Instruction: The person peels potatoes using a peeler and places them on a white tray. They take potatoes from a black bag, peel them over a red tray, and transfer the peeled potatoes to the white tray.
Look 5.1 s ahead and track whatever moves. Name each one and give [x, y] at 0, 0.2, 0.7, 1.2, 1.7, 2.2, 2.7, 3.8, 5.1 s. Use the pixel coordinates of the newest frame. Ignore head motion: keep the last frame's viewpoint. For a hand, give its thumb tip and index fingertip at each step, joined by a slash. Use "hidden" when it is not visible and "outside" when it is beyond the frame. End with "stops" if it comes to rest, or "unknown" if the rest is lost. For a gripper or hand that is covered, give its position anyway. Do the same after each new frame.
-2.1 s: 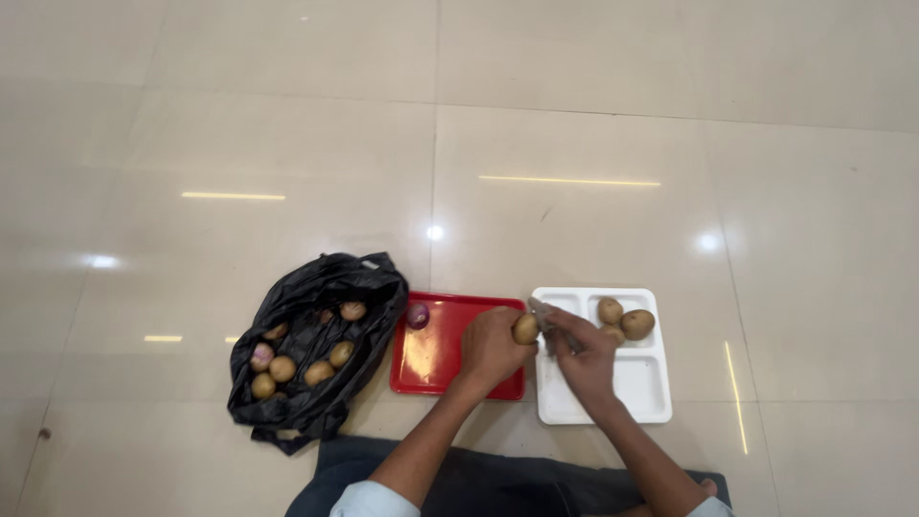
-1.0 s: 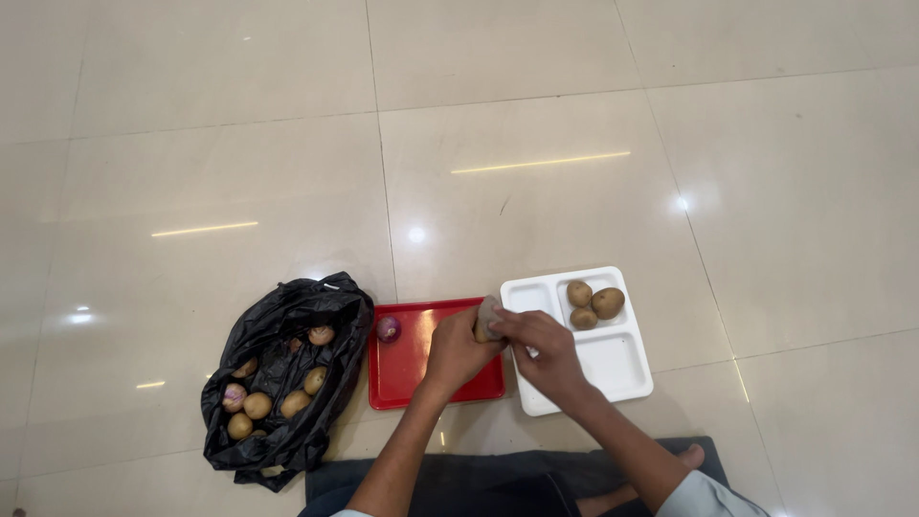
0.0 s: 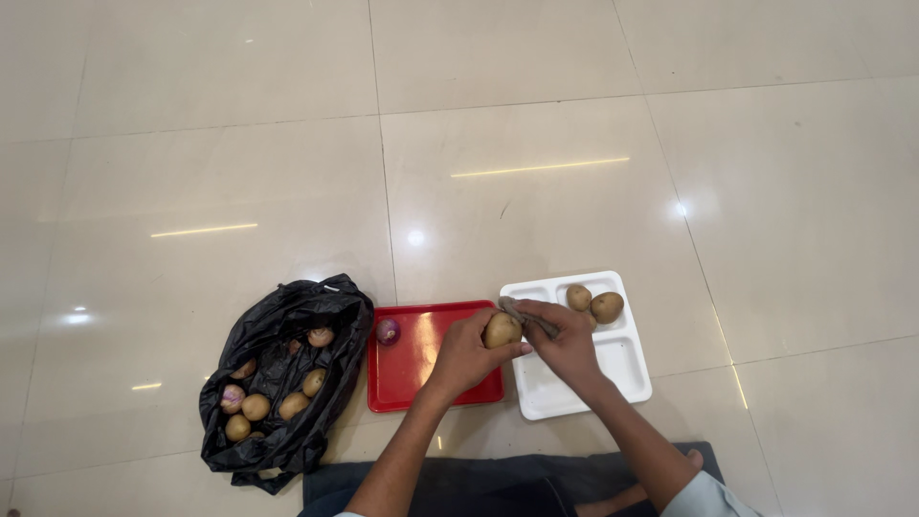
small grey cloth: [521, 314] [515, 315] [498, 317] [502, 315] [499, 322] [496, 331] [510, 320] [516, 320] [505, 325]
left hand: [530, 349]/[507, 326] [525, 339]/[504, 320] [479, 302]/[499, 330] [482, 306]/[481, 348] [481, 312]/[499, 335] [480, 304]/[501, 320] [481, 302]/[502, 337] [486, 310]/[507, 332] [483, 307]/[510, 338]
right hand: [529, 324]/[518, 303] [528, 327]/[513, 308] [519, 341]/[504, 327] [521, 335]/[506, 308] [515, 345]/[507, 327] [508, 358]/[497, 349] [519, 329]/[513, 310] [524, 324]/[515, 310] [513, 347]/[504, 323]

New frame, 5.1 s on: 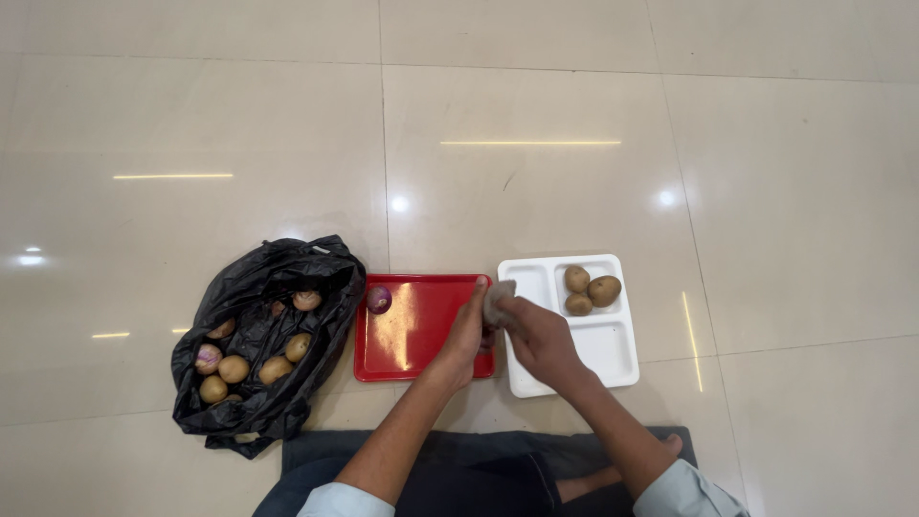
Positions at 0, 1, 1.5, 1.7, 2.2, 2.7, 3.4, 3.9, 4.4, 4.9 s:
small grey cloth: [500, 302] [494, 310] [519, 307] [519, 312] [524, 306] [520, 306] [504, 306] [502, 309] [499, 307] [514, 303]
left hand: [478, 281]/[502, 315] [473, 276]/[499, 302] [483, 279]/[503, 288] [502, 284]/[507, 278] [506, 288]/[510, 279] [496, 283]/[510, 288] [478, 280]/[502, 292] [478, 285]/[504, 302] [483, 279]/[505, 305] [480, 283]/[498, 315]
right hand: [507, 324]/[499, 299] [498, 332]/[491, 306] [515, 302]/[515, 286] [516, 307]/[514, 290] [525, 303]/[524, 286] [518, 304]/[513, 291] [511, 323]/[505, 303] [518, 326]/[505, 301] [509, 333]/[499, 308] [514, 310]/[512, 293]

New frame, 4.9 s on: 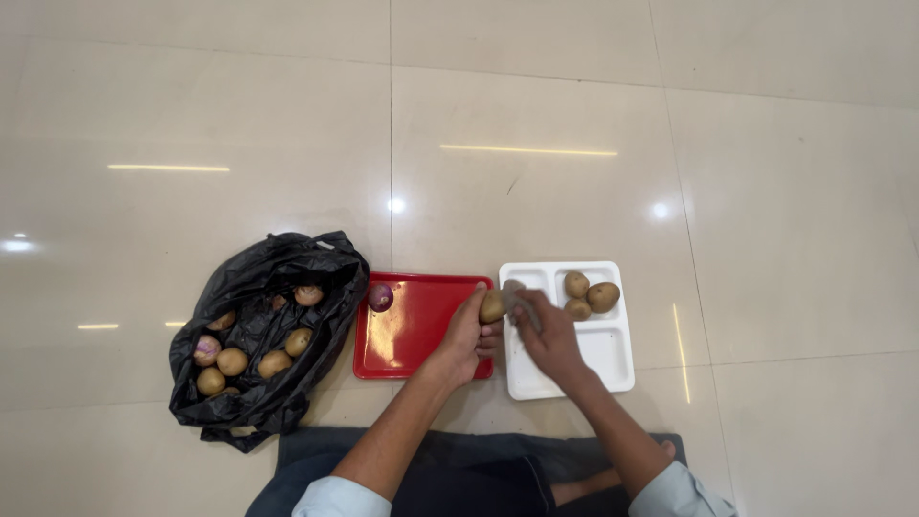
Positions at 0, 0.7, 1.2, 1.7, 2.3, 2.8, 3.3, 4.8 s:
left hand: [482, 282]/[499, 314] [484, 276]/[506, 307] [482, 277]/[505, 297] [490, 275]/[517, 302] [480, 277]/[505, 303] [482, 275]/[503, 292] [476, 276]/[502, 294] [492, 283]/[496, 301]
right hand: [516, 310]/[514, 294] [517, 304]/[516, 294] [507, 324]/[507, 305] [505, 323]/[506, 311] [501, 328]/[497, 306] [512, 320]/[507, 301] [512, 317]/[513, 301] [510, 321]/[514, 311]

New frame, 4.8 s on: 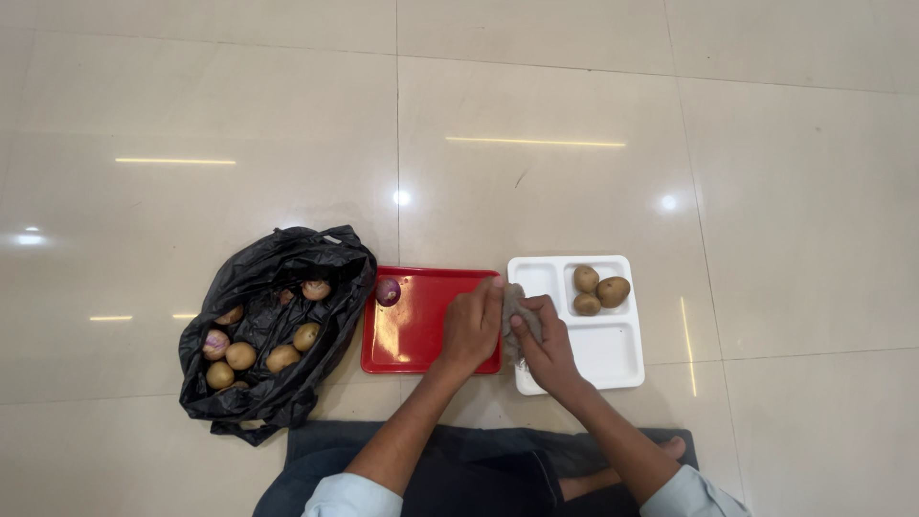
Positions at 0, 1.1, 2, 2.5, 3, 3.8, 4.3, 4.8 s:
left hand: [498, 280]/[502, 297] [516, 286]/[509, 297] [510, 285]/[504, 305] [502, 279]/[498, 303] [506, 287]/[505, 310] [492, 279]/[497, 305] [506, 291]/[507, 317] [491, 279]/[497, 306]
right hand: [516, 318]/[520, 308] [523, 305]/[521, 303] [521, 303]/[519, 301] [516, 315]/[516, 311] [526, 298]/[524, 298] [513, 318]/[516, 316] [529, 296]/[527, 297] [516, 312]/[511, 296]

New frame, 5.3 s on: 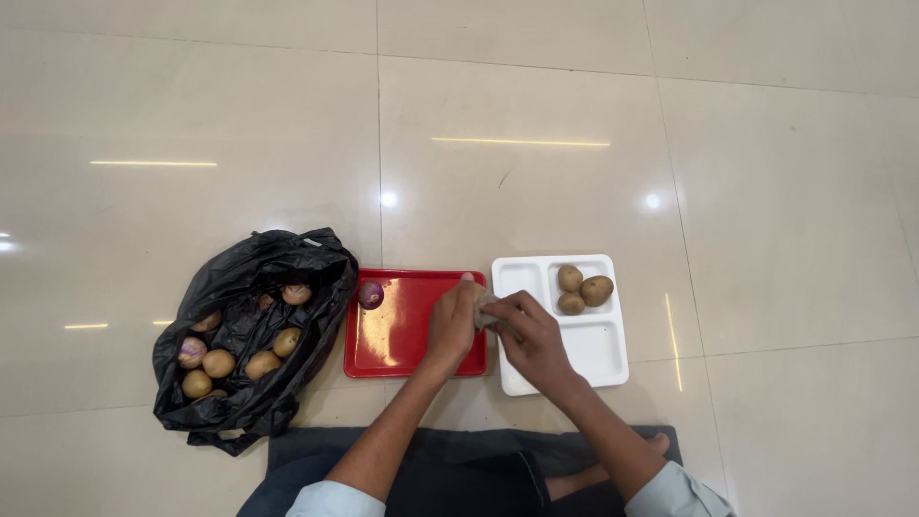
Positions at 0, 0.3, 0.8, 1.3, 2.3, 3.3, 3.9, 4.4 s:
small grey cloth: [488, 312] [487, 310] [495, 298] [488, 303] [517, 298] [512, 312] [511, 314] [508, 299]
left hand: [466, 276]/[482, 308] [470, 275]/[486, 294] [479, 276]/[490, 297] [466, 277]/[484, 308] [513, 300]/[496, 293] [506, 290]/[486, 294] [503, 292]/[482, 300] [482, 279]/[494, 298]
right hand: [500, 328]/[487, 310] [502, 327]/[487, 308] [513, 314]/[496, 294] [502, 320]/[490, 301] [519, 296]/[510, 282] [508, 303]/[499, 295] [507, 306]/[498, 299] [519, 305]/[505, 289]

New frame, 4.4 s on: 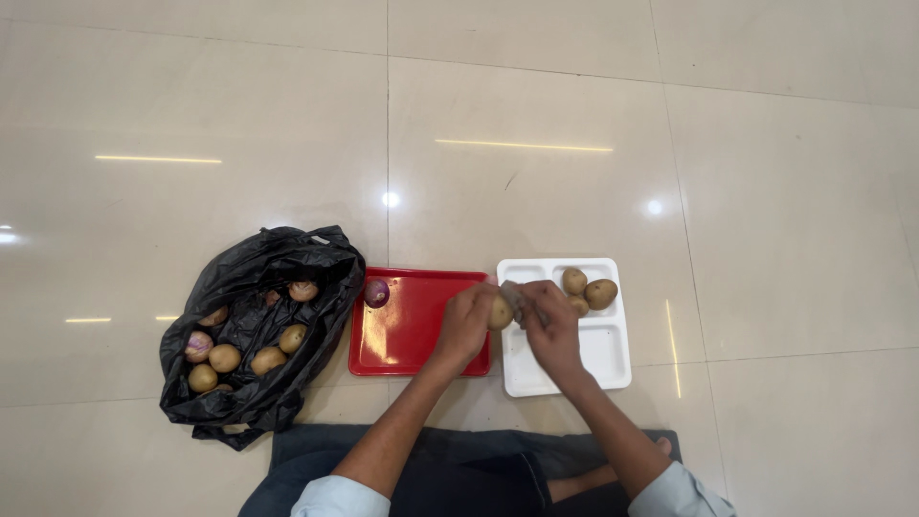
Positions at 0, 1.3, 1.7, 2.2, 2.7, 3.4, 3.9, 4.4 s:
left hand: [490, 280]/[501, 298] [481, 277]/[496, 308] [487, 275]/[500, 312] [487, 278]/[496, 309] [493, 279]/[497, 309] [533, 315]/[510, 266] [510, 293]/[497, 259] [479, 274]/[500, 297]
right hand: [525, 306]/[512, 289] [520, 325]/[500, 295] [518, 305]/[514, 287] [508, 316]/[507, 299] [510, 309]/[510, 294] [531, 304]/[521, 285] [526, 298]/[518, 287] [513, 310]/[508, 294]

